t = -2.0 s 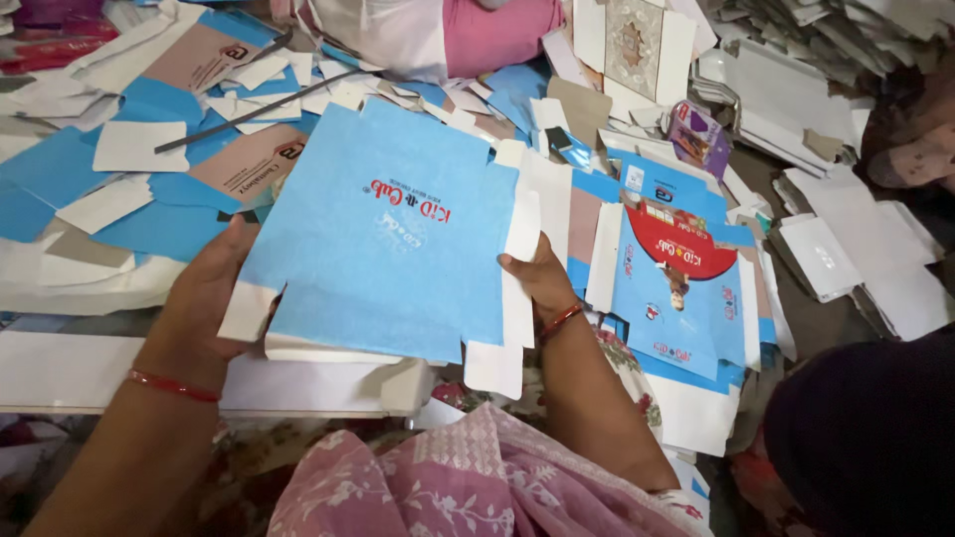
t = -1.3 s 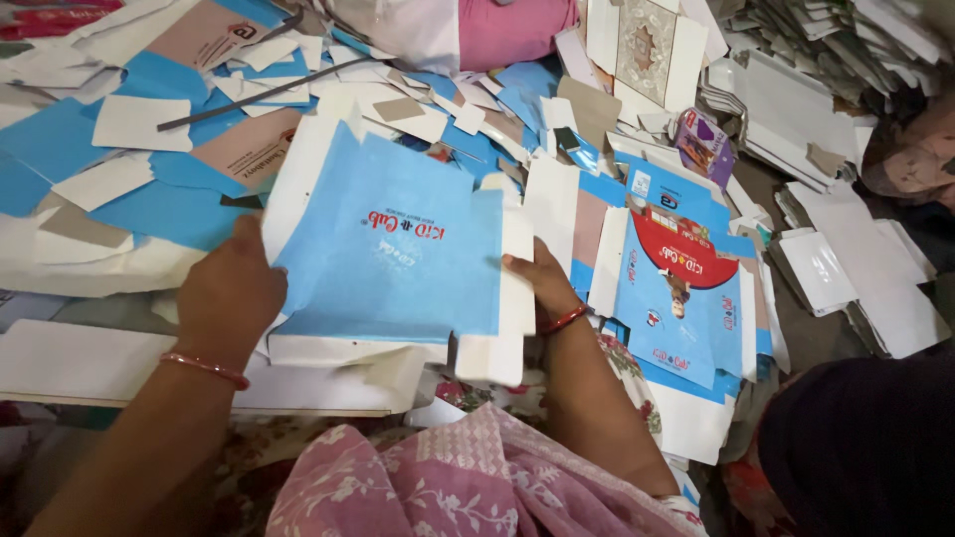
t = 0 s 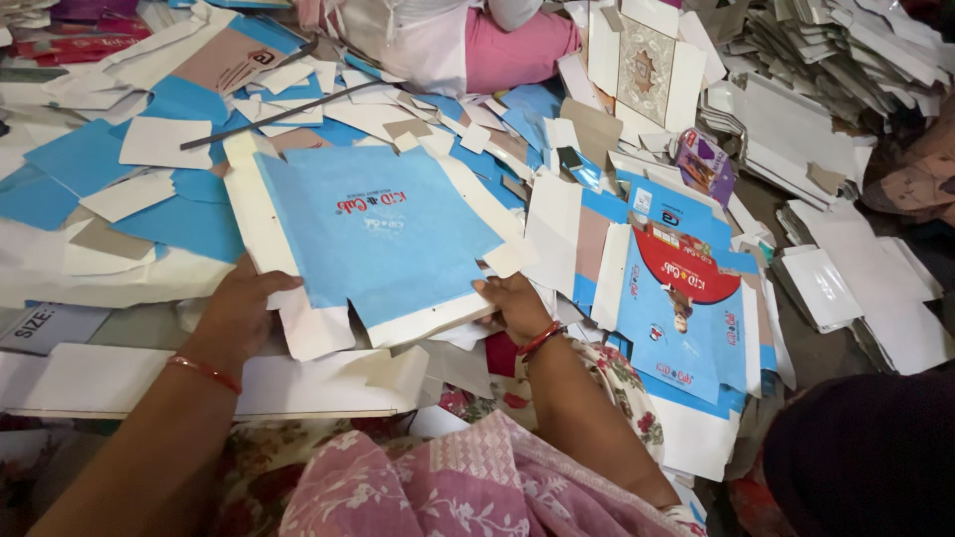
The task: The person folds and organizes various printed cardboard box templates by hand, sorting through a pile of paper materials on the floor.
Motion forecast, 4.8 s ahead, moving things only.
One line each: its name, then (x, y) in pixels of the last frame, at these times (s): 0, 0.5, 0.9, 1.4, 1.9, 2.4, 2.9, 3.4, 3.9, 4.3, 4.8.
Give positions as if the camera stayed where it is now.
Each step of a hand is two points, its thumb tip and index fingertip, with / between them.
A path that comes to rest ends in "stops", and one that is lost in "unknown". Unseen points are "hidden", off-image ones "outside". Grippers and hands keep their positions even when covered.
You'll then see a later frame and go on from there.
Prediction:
stack of blue Kid Cub box templates: (376, 227) (380, 228) (376, 217) (377, 220) (376, 219) (360, 181) (362, 165) (371, 164) (353, 203) (340, 231) (353, 247)
left hand: (296, 280)/(293, 243) (302, 283)/(284, 244) (292, 277)/(279, 236) (300, 280)/(286, 236) (300, 278)/(288, 233) (287, 279)/(266, 227) (330, 257)/(301, 205) (418, 235)/(413, 213) (446, 284)/(450, 282) (462, 308)/(462, 277) (441, 328)/(442, 332)
right hand: (479, 285)/(478, 271) (464, 301)/(480, 269) (464, 314)/(478, 266) (462, 315)/(478, 271) (463, 316)/(478, 273) (466, 301)/(462, 283) (496, 272)/(507, 259) (508, 273)/(506, 260) (466, 309)/(482, 293) (469, 340)/(470, 329) (457, 347)/(472, 335)

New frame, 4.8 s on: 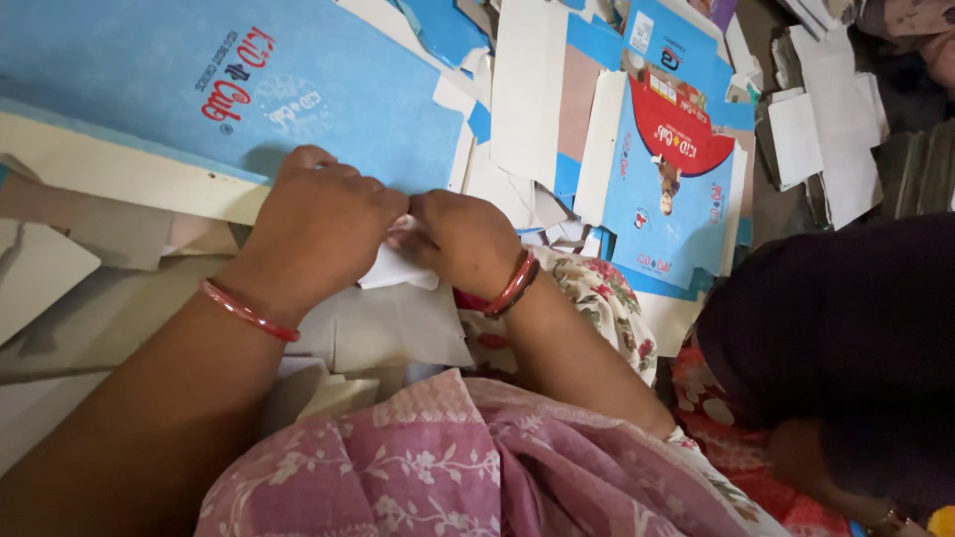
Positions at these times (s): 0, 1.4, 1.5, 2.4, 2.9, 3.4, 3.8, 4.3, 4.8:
stack of blue Kid Cub box templates: (224, 90) (223, 99) (227, 99) (226, 86) (234, 95) (242, 100) (240, 96) (258, 89) (250, 96)
left hand: (374, 218)/(377, 222) (398, 203)/(397, 187) (393, 216)/(392, 182) (374, 197)/(375, 207) (386, 207)/(379, 216) (384, 213)/(375, 211) (391, 239)/(373, 230) (384, 227)/(374, 217) (396, 232)/(377, 224)
right hand: (396, 241)/(415, 223) (428, 197)/(426, 187) (432, 192)/(430, 187) (423, 228)/(428, 209) (416, 220)/(422, 208) (421, 217)/(419, 222) (410, 229)/(409, 229) (411, 211)/(404, 214) (419, 231)/(423, 230)

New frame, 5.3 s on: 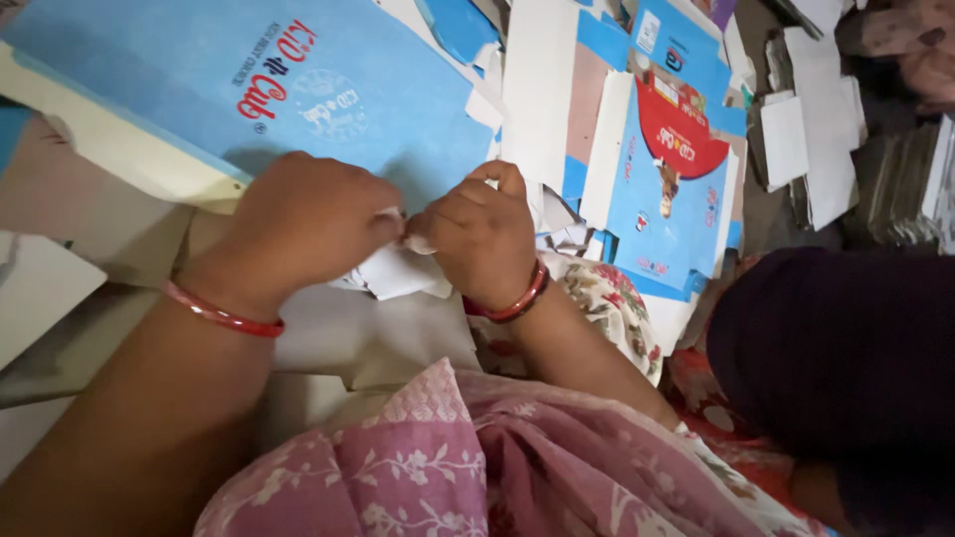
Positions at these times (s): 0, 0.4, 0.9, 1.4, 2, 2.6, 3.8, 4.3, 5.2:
stack of blue Kid Cub box templates: (261, 82) (273, 84) (278, 93) (262, 89) (268, 135) (276, 82) (198, 54) (200, 46) (202, 57)
white cardboard corner scrap: hidden hidden (488, 219) (469, 243) (447, 304) (425, 251) (406, 196) (400, 207) (400, 210)
left hand: (386, 226)/(373, 228) (405, 211)/(397, 212) (426, 231)/(425, 234) (465, 322)/(432, 303) (401, 224)/(392, 155) (127, 59)/(13, 11) (366, 162)/(379, 121) (377, 194)/(378, 176) (374, 184)/(381, 184)
right hand: (417, 230)/(417, 233) (444, 213)/(433, 216) (518, 184)/(481, 188) (475, 251)/(501, 241) (451, 302)/(456, 290) (418, 268)/(395, 240) (397, 183)/(404, 163) (381, 210)/(391, 192) (378, 210)/(389, 191)

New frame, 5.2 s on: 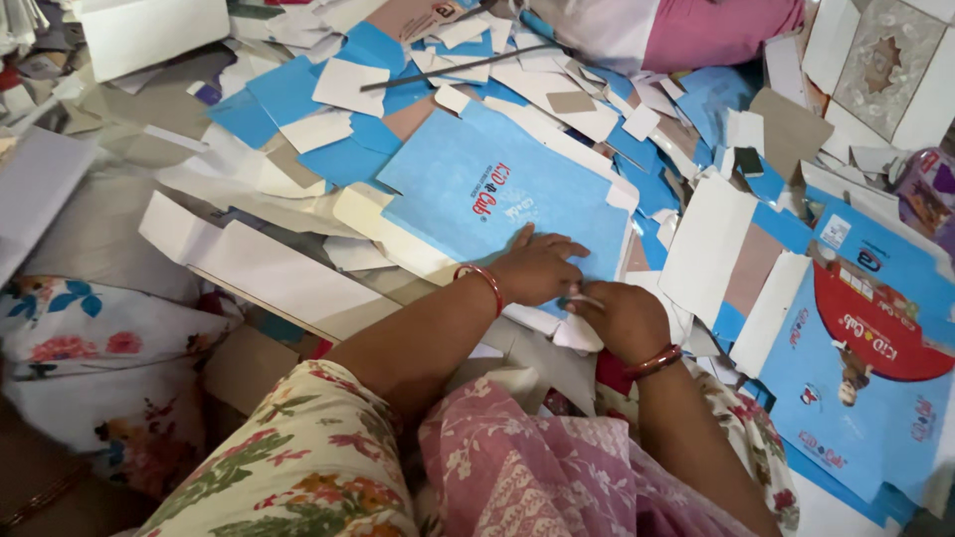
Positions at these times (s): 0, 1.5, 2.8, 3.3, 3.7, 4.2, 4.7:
stack of blue Kid Cub box templates: (497, 201) (493, 197) (546, 269) (523, 265) (507, 279) stops
white cardboard corner scrap: (582, 310) (673, 296) hidden hidden hidden hidden hidden
white cardboard flap scrap: hidden hidden (693, 274) (674, 301) (664, 308) stops
left hand: (567, 292)/(570, 294) (567, 275)/(568, 278) (643, 298)/(672, 257) (653, 285)/(657, 271) (660, 292)/(660, 293) (652, 286)/(649, 289) (650, 285)/(649, 289)
right hand: (568, 305)/(578, 296) (682, 286)/(696, 286) (679, 291)/(711, 258) (671, 295)/(682, 285) (663, 311)/(671, 301) (667, 303)/(668, 297) (655, 319)/(664, 294)

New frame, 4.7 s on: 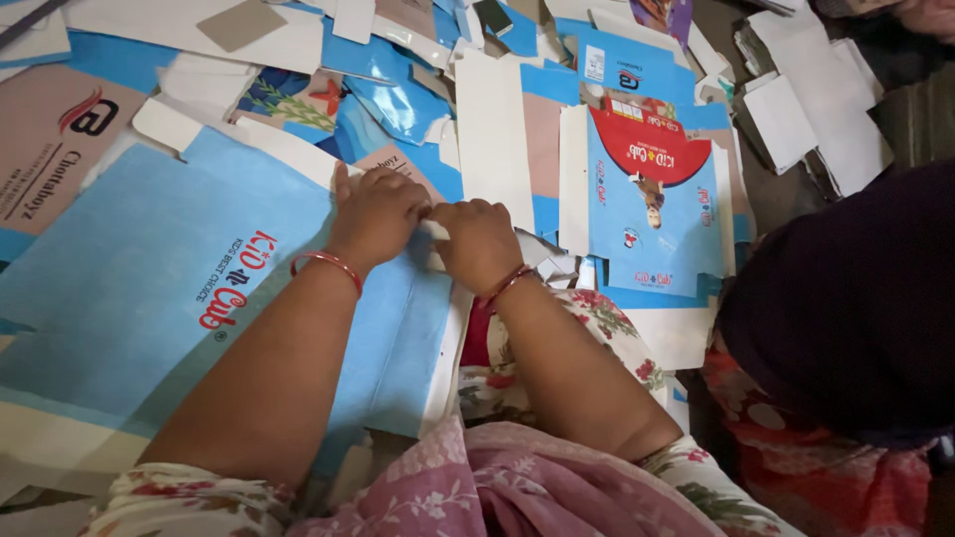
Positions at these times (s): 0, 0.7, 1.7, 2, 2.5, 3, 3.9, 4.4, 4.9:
stack of blue Kid Cub box templates: (231, 291) (227, 291) (168, 279) (208, 192) (323, 59) (241, 115) (206, 206) (188, 221) (194, 218)
white cardboard flap scrap: (434, 234) (556, 184) hidden hidden hidden hidden hidden hidden hidden
left hand: (419, 211)/(420, 215) (413, 194)/(409, 200) (368, 169)/(359, 128) (213, 158)/(152, 93) (294, 258)/(296, 228) (195, 212)/(148, 164) (18, 223)/(17, 237) (343, 259)/(329, 206) (359, 267)/(346, 224)
right hand: (435, 251)/(432, 220) (568, 173)/(574, 177) (356, 258)/(356, 220) (393, 195)/(390, 169) (443, 174)/(454, 153) (339, 265)/(312, 259) (405, 238)/(424, 200) (381, 283)/(384, 278) (363, 323)/(373, 296)

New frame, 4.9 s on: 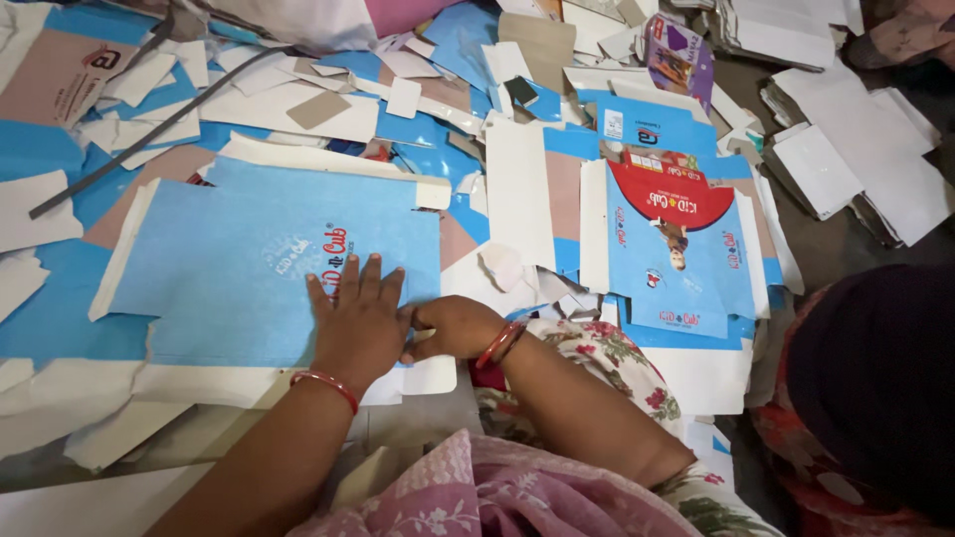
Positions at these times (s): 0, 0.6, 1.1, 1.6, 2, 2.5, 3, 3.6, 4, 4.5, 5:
white and blue cardboard scrap: hidden hidden hidden hidden hidden (431, 330) (428, 338) (410, 365) (402, 362) (427, 347) (485, 250)
left hand: (406, 308)/(396, 272) (405, 304)/(398, 268) (402, 302)/(397, 269) (409, 300)/(406, 265) (403, 287)/(395, 259) (398, 281)/(390, 264) (380, 279)/(378, 260) (388, 283)/(386, 272) (402, 296)/(389, 278) (398, 292)/(392, 277) (409, 301)/(399, 278)
right hand: (409, 359)/(418, 336) (406, 357)/(409, 338) (408, 350)/(422, 336) (412, 348)/(419, 334) (404, 335)/(423, 325) (413, 308)/(438, 301) (427, 354)/(426, 302) (425, 376)/(417, 359) (418, 359)/(414, 351) (419, 326)/(429, 320) (522, 230)/(521, 231)

